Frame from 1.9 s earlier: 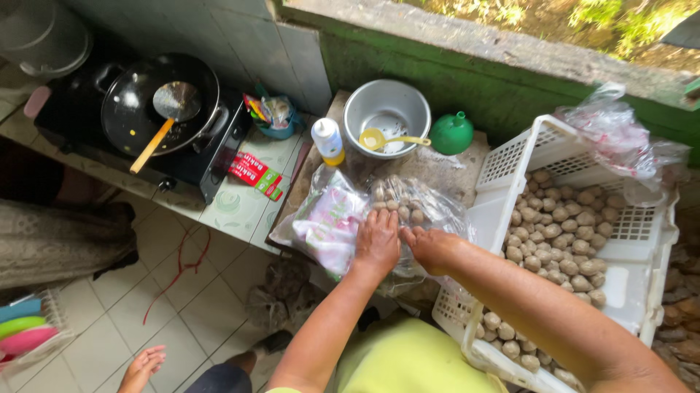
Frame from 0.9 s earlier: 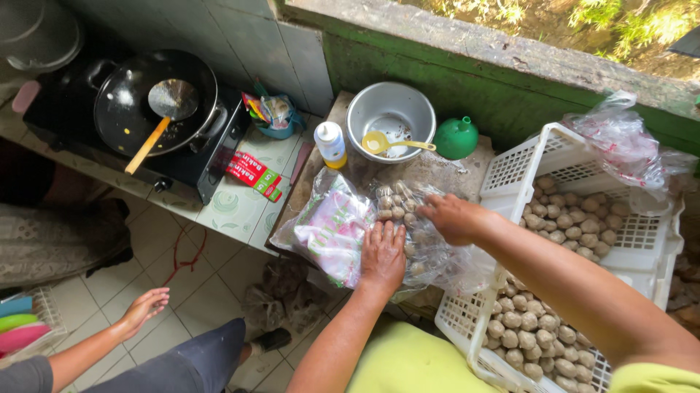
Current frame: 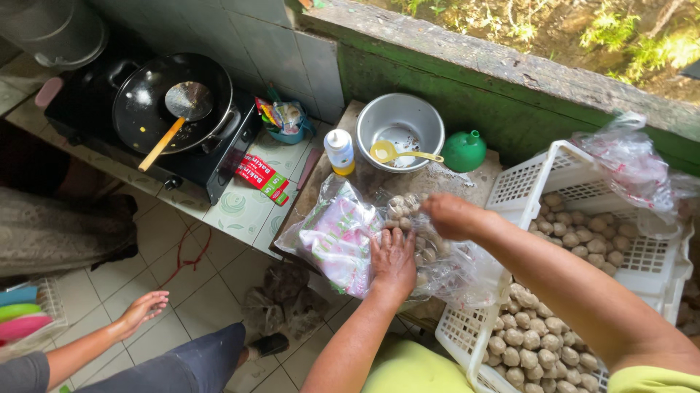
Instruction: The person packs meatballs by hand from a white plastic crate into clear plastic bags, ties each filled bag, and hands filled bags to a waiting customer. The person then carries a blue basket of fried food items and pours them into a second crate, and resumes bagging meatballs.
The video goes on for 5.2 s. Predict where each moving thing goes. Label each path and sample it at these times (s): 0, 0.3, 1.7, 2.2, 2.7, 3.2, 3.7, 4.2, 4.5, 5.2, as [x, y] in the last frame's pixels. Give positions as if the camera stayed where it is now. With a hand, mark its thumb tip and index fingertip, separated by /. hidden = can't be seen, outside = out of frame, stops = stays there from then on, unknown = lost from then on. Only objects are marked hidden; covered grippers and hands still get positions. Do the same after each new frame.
clear plastic bag of meatballs: [421, 231] [433, 253] [397, 264] outside hidden hidden hidden hidden hidden hidden
metal bowl: [400, 132] [400, 132] [400, 132] [400, 132] [400, 132] [400, 132] [400, 132] [400, 132] [400, 132] [504, 209]
yellow plastic ladle: [402, 154] [402, 154] [402, 154] [402, 154] [402, 154] [402, 154] [402, 154] [402, 154] [402, 154] [478, 229]
left hand: [406, 258]/[410, 225] [422, 291]/[418, 263] [392, 246]/[391, 220] outside outside [526, 358]/[500, 313] [512, 353]/[497, 314] [457, 313]/[445, 284] [372, 174]/[375, 177] [467, 262]/[465, 258]
right hand: [429, 220]/[415, 207] [419, 211]/[413, 205] [513, 349]/[501, 307] [636, 386]/[646, 373] [569, 392]/[530, 359] [577, 262]/[622, 239] [562, 371]/[536, 329] [509, 301]/[522, 253] [549, 352]/[565, 326] [550, 325]/[571, 294]

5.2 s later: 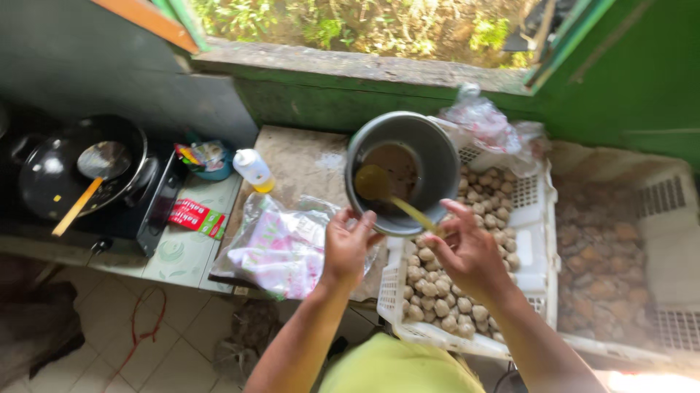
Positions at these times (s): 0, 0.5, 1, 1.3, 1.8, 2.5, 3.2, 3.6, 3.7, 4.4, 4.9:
metal bowl: [401, 172] [500, 234] [495, 241] [468, 200] [395, 159] [391, 171] [319, 157] stops
yellow plastic ladle: [397, 201] [479, 253] [483, 258] [506, 242] [536, 204] [366, 150] stops
left hand: [369, 211]/[368, 209] [467, 250]/[468, 249] [463, 249]/[464, 240] [439, 227]/[442, 223] [378, 207]/[377, 206] [368, 213]/[367, 211] [319, 180]/[322, 187] [422, 292]/[397, 257] [417, 292]/[395, 261] [414, 292]/[396, 267] [423, 291]/[405, 266]
right hand: [439, 239]/[450, 213] [514, 281]/[517, 267] [527, 281]/[522, 272] [558, 266]/[545, 259] [562, 247]/[561, 237] [529, 212]/[534, 194] [433, 228]/[442, 204] [474, 205]/[478, 188] [474, 190]/[482, 174] [428, 303]/[423, 262] [445, 226]/[442, 207]

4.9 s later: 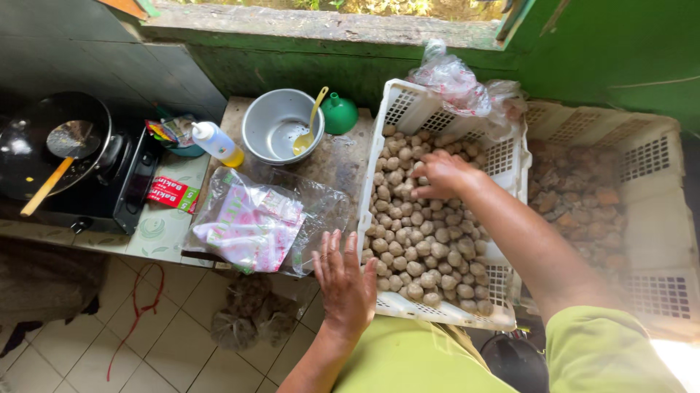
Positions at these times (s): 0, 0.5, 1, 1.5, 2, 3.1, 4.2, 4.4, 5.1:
left hand: [377, 261]/[356, 237] outside outside unknown
right hand: [412, 196]/[411, 176] [409, 142]/[406, 142] [293, 151]/[299, 151] [252, 190]/[274, 183] [333, 179]/[331, 169] [428, 144]/[443, 125] [424, 230]/[442, 202] [410, 239]/[442, 219] [404, 232]/[395, 208]

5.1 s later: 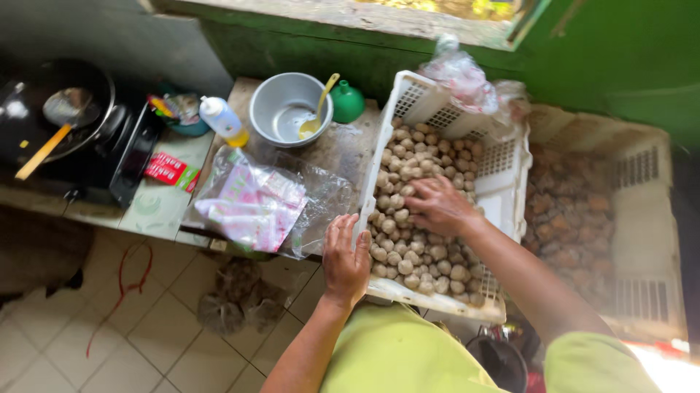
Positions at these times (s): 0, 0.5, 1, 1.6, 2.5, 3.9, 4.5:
left hand: [365, 231]/[355, 216] [285, 220]/[279, 214] [285, 217]/[277, 195] [281, 211]/[272, 207] [281, 203]/[276, 200] [287, 209]/[282, 208] [291, 215]/[285, 210]
right hand: [408, 223]/[400, 199] [459, 272]/[462, 256] [457, 267]/[465, 253] [444, 243]/[451, 229] [453, 248]/[457, 236] [459, 267]/[465, 255] [459, 266]/[464, 253]

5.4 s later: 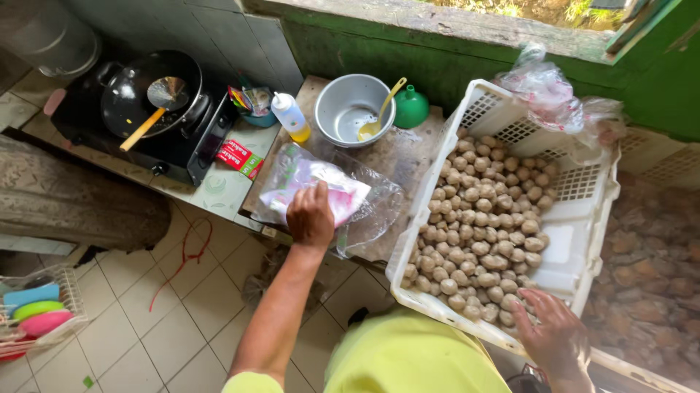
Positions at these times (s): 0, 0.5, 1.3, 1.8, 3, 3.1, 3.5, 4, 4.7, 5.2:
thin translucent plastic bag: hidden hidden hidden [333, 213] [404, 224] [449, 246] [542, 319] [478, 273] [463, 247] [463, 263]
left hand: [324, 192]/[324, 184] [326, 193]/[327, 192] [353, 235]/[342, 210] [337, 226]/[323, 216] [326, 214]/[322, 188] [339, 229]/[326, 189] [483, 376]/[493, 297] [464, 244]/[465, 248] [472, 272]/[482, 265] [490, 300]/[478, 296]
right hand: [515, 304]/[523, 292] [377, 236]/[379, 229] [364, 206]/[355, 206] [336, 220]/[327, 218] [468, 213]/[461, 211] [558, 244]/[548, 242] [629, 337]/[642, 326] [564, 317]/[594, 303] [495, 264]/[514, 241] [496, 280]/[487, 272]

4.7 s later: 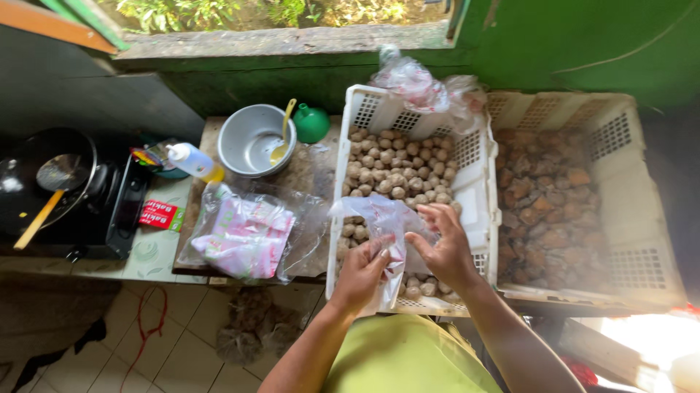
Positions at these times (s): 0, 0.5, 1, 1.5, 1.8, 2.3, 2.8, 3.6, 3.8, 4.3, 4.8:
thin translucent plastic bag: [380, 235] [385, 249] [422, 261] [412, 278] [417, 264] [404, 253] [402, 254] [386, 252] [398, 246] [398, 241] [385, 238]
left hand: [392, 254]/[400, 245] [413, 273]/[403, 273] [364, 278]/[348, 250] [384, 278]/[379, 274] [394, 287]/[383, 277] [378, 279]/[377, 265] [381, 283]/[375, 266] [361, 241]/[356, 224] [370, 251]/[361, 220] [363, 234]/[355, 210] [362, 230]/[356, 207]
right hand: [409, 241]/[419, 216] [418, 254]/[410, 249] [502, 228]/[498, 231] [422, 258]/[421, 243] [417, 199]/[411, 185] [350, 178]/[357, 152] [389, 164]/[407, 135] [399, 292]/[403, 288] [438, 249]/[430, 248] [427, 192]/[414, 185] [381, 255]/[377, 238]

